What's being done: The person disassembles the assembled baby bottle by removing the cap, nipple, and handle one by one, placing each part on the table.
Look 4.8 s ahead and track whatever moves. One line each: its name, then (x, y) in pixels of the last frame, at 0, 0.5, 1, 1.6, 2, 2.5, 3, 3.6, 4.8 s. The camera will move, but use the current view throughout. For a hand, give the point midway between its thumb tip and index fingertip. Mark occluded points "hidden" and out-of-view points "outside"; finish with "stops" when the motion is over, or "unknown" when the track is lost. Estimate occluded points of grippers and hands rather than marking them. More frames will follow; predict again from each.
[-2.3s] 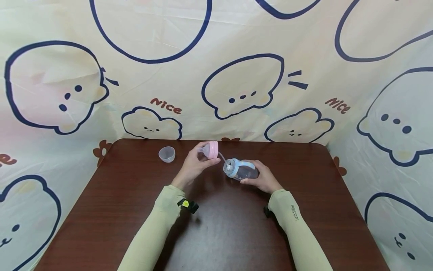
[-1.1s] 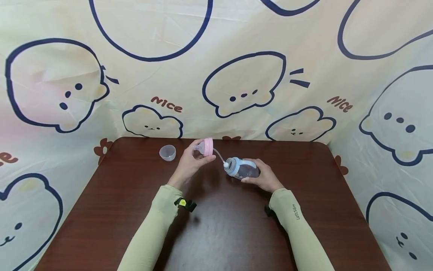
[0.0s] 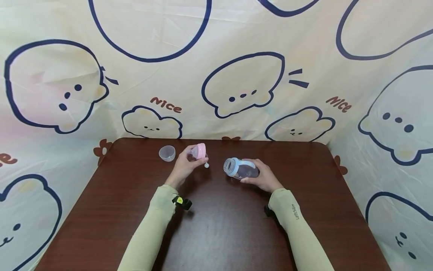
pink nipple collar with straw: (200, 151) (191, 154) (186, 157) (182, 161) (181, 163) (178, 164) (177, 165) (175, 165) (173, 168)
left hand: (199, 152) (191, 156) (186, 159) (180, 161) (179, 164) (178, 165) (176, 165) (174, 165) (171, 168)

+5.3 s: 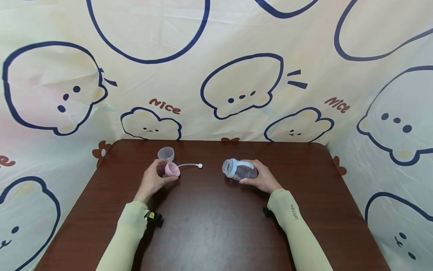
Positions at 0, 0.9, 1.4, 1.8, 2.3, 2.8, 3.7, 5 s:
light blue bottle handle ring: (235, 166) (234, 166) (235, 166) (235, 166) (234, 166) (235, 166) (230, 163) (220, 154)
left hand: (168, 169) (204, 167) (225, 169) (234, 169) (234, 168) (233, 169) (230, 165) (220, 156)

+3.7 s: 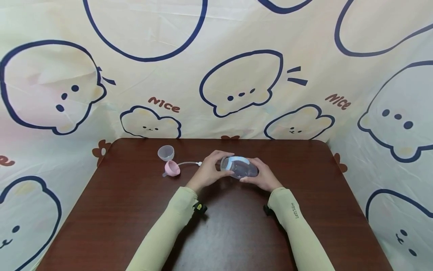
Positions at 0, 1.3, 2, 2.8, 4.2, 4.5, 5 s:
light blue bottle handle ring: (230, 161) (220, 152) (214, 148) (209, 148) (205, 147) (204, 147) (201, 148)
left hand: (229, 164) (220, 154) (213, 150) (208, 149) (204, 148) (202, 148) (198, 148)

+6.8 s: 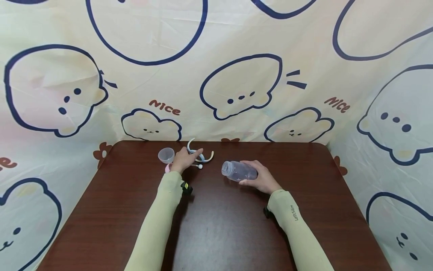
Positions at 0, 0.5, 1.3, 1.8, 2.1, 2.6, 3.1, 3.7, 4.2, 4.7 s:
left hand: (192, 152) (191, 151) (191, 150) (192, 149) (192, 149) (191, 147) (205, 152) (228, 169) (229, 169) (227, 162)

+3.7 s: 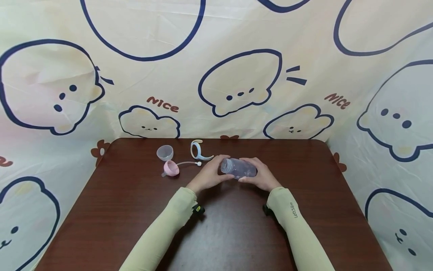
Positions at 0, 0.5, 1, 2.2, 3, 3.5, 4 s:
clear baby bottle body: (239, 169) (238, 168) (236, 165) (227, 159) stops
left hand: (227, 167) (228, 166) (226, 160) (221, 155) stops
right hand: (235, 169) (235, 169) (232, 167) (222, 161) stops

